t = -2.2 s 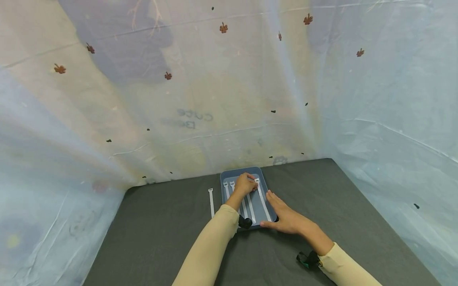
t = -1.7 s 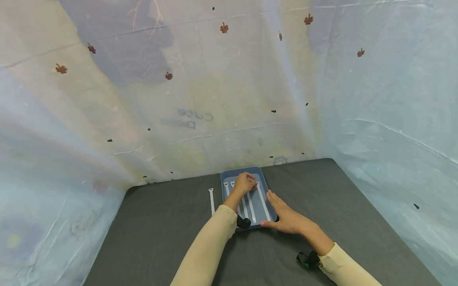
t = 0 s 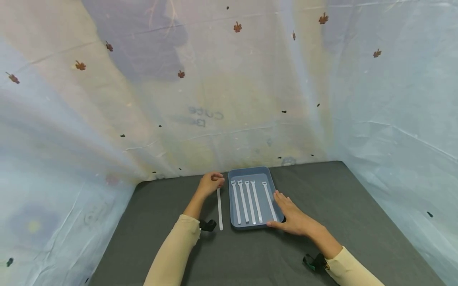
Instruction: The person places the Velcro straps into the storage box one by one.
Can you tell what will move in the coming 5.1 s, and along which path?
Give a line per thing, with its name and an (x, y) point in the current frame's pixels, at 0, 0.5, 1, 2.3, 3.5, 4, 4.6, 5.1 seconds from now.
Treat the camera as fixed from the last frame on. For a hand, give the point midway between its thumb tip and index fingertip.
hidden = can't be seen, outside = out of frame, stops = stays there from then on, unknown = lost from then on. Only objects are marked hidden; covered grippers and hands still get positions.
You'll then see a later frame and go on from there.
left hand: (220, 179) (213, 183) (213, 187) (214, 191) (215, 192) (215, 191) (214, 188) (212, 188)

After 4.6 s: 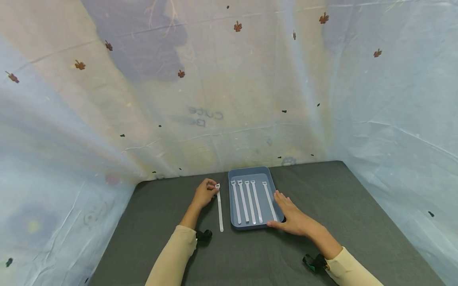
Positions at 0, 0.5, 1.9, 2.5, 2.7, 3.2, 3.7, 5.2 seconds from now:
white Velcro strap: (220, 208) (219, 210) (223, 193) (234, 188) (240, 190) (253, 194) (261, 197) (261, 197)
left hand: (214, 188) (212, 188) (217, 178) (225, 171) (231, 172) (246, 177) (255, 179) (254, 175)

